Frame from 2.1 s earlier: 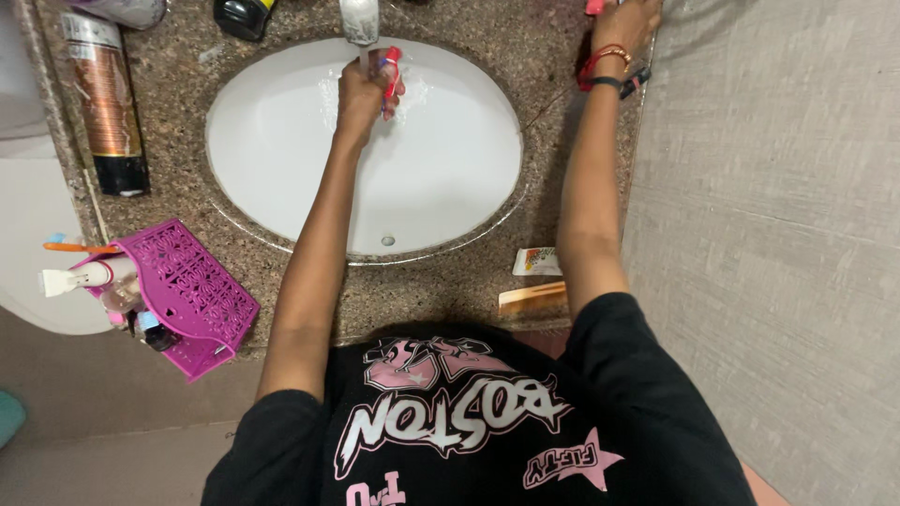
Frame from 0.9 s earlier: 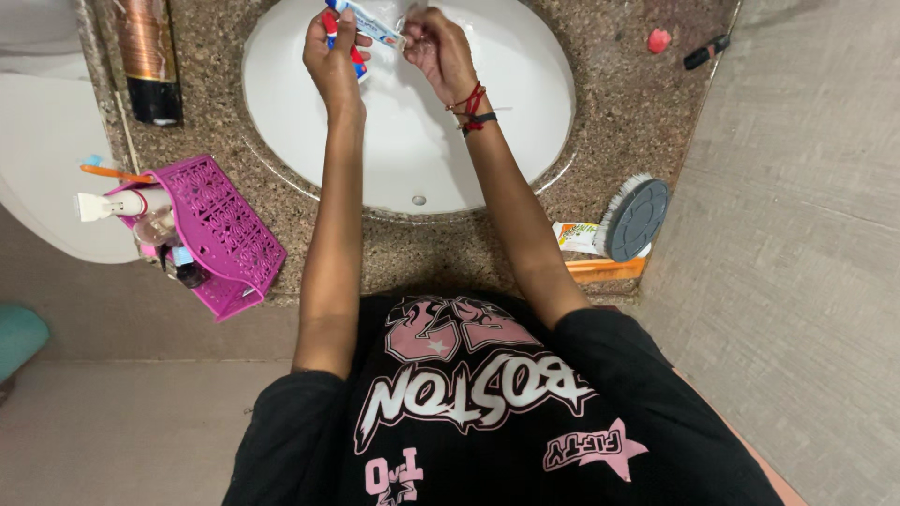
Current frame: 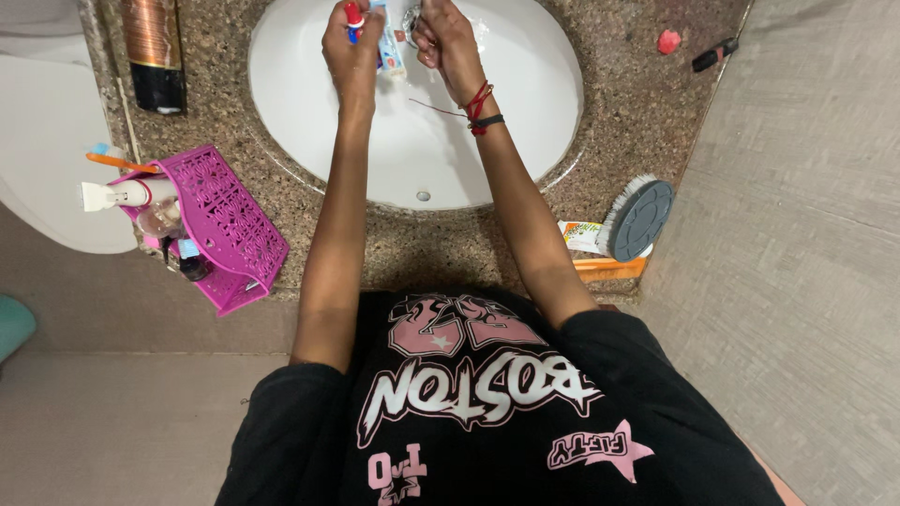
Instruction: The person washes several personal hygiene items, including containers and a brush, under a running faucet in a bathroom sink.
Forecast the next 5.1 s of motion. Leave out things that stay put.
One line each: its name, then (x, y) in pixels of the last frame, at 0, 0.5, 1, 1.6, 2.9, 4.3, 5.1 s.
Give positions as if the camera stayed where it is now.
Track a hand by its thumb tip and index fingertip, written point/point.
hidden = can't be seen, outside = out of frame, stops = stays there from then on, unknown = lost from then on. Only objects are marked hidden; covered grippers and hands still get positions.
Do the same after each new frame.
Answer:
red-capped toothpaste tube: (354, 24) (397, 14) (429, 27) hidden hidden (238, 289) (238, 289)
small white tube with blue cap: (388, 46) (416, 13) (413, 30) (405, 27) hidden hidden hidden
blue and green toothbrush: hidden hidden hidden hidden hidden outside (467, 72)
left hand: (376, 13)/(372, 9) (437, 9)/(423, 8) outside/(421, 13) (420, 30)/(423, 18) (271, 276)/(270, 268) (463, 12)/(473, 3) (469, 8)/(476, 11)
right hand: (434, 4)/(427, 20) (438, 12)/(432, 10) (454, 1)/(448, 11) (431, 71)/(430, 39) (420, 186)/(419, 166) outside (457, 84)/(451, 76)

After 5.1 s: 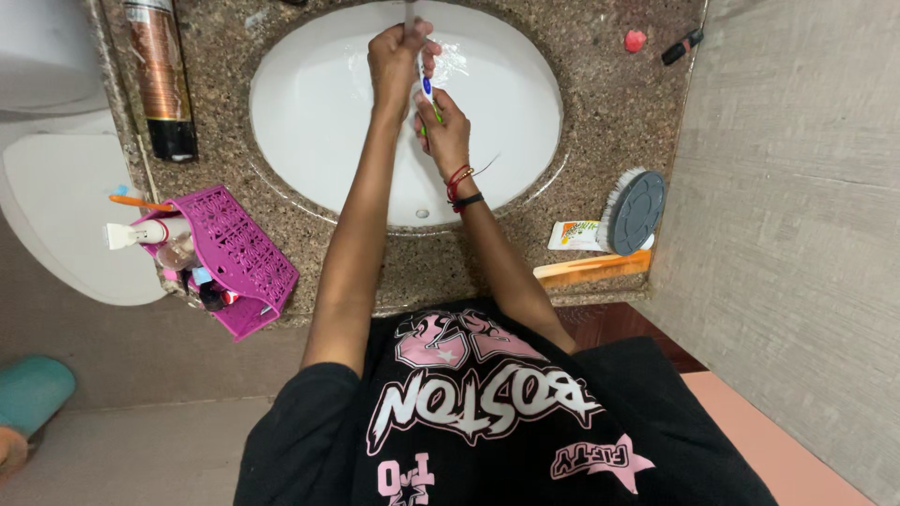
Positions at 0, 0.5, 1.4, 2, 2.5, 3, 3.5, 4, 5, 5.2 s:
blue and green toothbrush: (427, 87) (427, 83) (368, 111) (301, 142) (141, 360) (223, 324) stops
small black lipstick tube: (682, 46) (682, 46) (682, 46) (682, 46) (682, 46) (682, 46) (682, 46) (682, 46) (418, 37) (411, 47)
left hand: (421, 31)/(429, 33) (405, 36)/(420, 37) (419, 29)/(416, 38) (297, 146)/(296, 132) (149, 335)/(150, 333) (230, 310)/(225, 297) (224, 292)/(211, 276) (388, 163)/(396, 150) (408, 28)/(416, 16) (407, 36)/(393, 10)
right hand: (419, 98)/(415, 93) (421, 97)/(422, 90) (414, 58)/(414, 41) (354, 115)/(352, 75) (445, 178)/(453, 155) (446, 189)/(453, 168) (456, 179)/(463, 159) (616, 93)/(627, 76) (428, 17)/(417, 26) (412, 27)/(404, 12)

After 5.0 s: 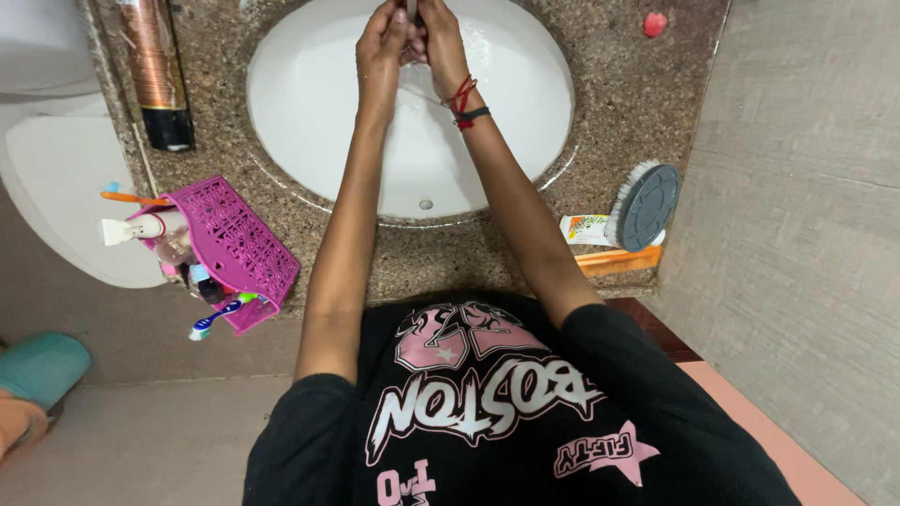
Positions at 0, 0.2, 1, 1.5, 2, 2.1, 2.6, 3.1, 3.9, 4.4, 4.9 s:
small black lipstick tube: (412, 20) (405, 30) (412, 48) (408, 37) (400, 34) (401, 36) (400, 44) (399, 53) (186, 278) hidden hidden
left hand: (398, 14)/outside (397, 23)/outside (393, 49)/(384, 31) (393, 47)/(387, 26) (386, 37)/(395, 34) (389, 39)/(398, 33) (413, 3)/(419, 12) (395, 65)/(394, 51) (185, 291)/(169, 279) (234, 264)/(204, 241) (312, 221)/(306, 200)
right hand: (420, 0)/(409, 10) (403, 13)/outside (411, 62)/(419, 40) (407, 33)/(409, 22) (407, 20)/(412, 20) (401, 22)/(412, 18) (444, 45)/(439, 34) (469, 111)/(464, 101) (438, 142)/(435, 134) (455, 142)/(452, 133) (488, 136)/(485, 125)

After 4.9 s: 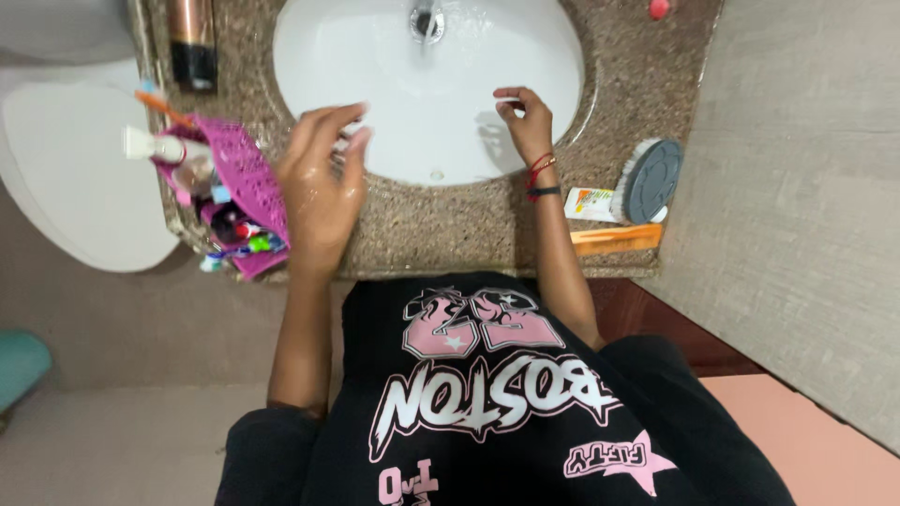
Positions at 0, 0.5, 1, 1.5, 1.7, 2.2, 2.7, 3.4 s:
black and yellow face wash tube: hidden outside (447, 11) (441, 43) outside (425, 23) (450, 11) (440, 102)
left hand: (356, 133)/(353, 111) outside (446, 27)/outside outside outside outside (444, 4)/outside (410, 130)/(412, 98)
right hand: (502, 105)/(500, 95) (510, 86)/(509, 77) (432, 52)/outside (415, 41)/(436, 9) (411, 20)/outside (417, 6)/outside (478, 41)/(484, 48) (454, 128)/(469, 64)

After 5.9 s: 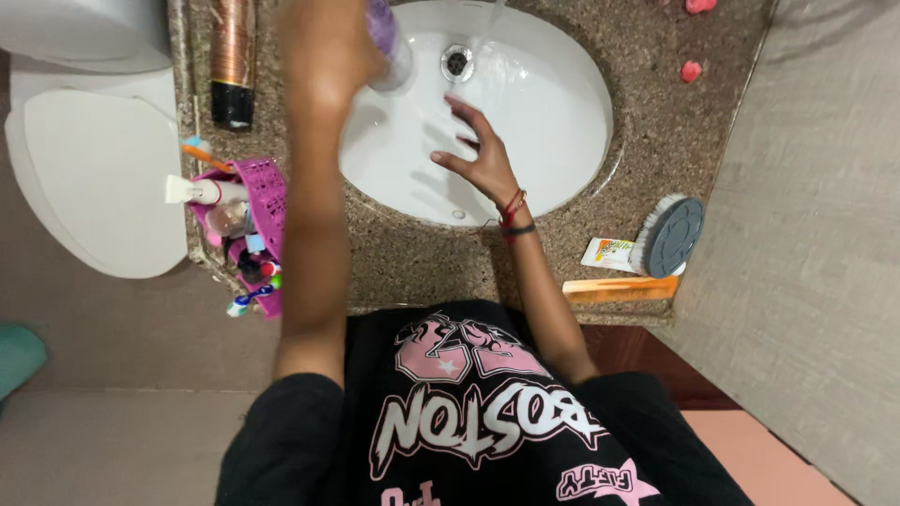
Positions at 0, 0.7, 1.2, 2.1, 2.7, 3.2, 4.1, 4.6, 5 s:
purple and white air freshener can: (385, 42) (449, 103) (458, 111) (454, 95) (461, 95) (463, 111) (459, 113) (471, 99) (458, 111)
left hand: (398, 80)/(395, 20) (452, 44)/(463, 54) (485, 68)/(483, 78) (443, 67)/(435, 74) (454, 82)/(449, 76) (477, 73)/(471, 77) unknown
right hand: (433, 158)/(451, 101) (441, 126)/(444, 92) (465, 103)/(449, 94) (470, 78)/(448, 75) (474, 82)/(454, 78) (475, 97)/(458, 82) (452, 124)/(455, 83) (448, 102)/(454, 82) (464, 88)/(488, 68)

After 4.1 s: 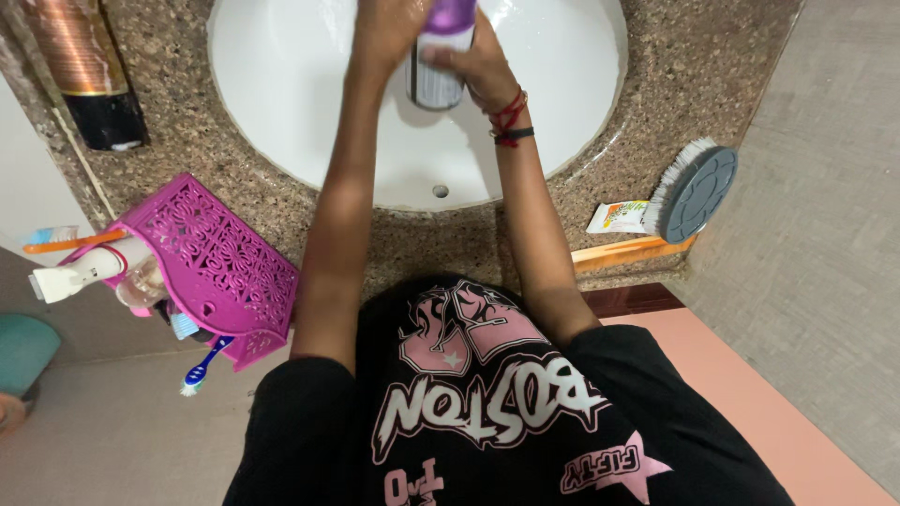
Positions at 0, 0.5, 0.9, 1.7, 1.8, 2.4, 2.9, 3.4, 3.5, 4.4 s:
purple and white air freshener can: (442, 49) (453, 30) (441, 40) (413, 24) (410, 25) (437, 30) (425, 16) (448, 10) (447, 6) outside
right hand: (433, 66)/(434, 5) (428, 31)/(433, 0) (446, 12)/outside (426, 7)/outside (419, 8)/outside outside outside outside outside (409, 7)/outside

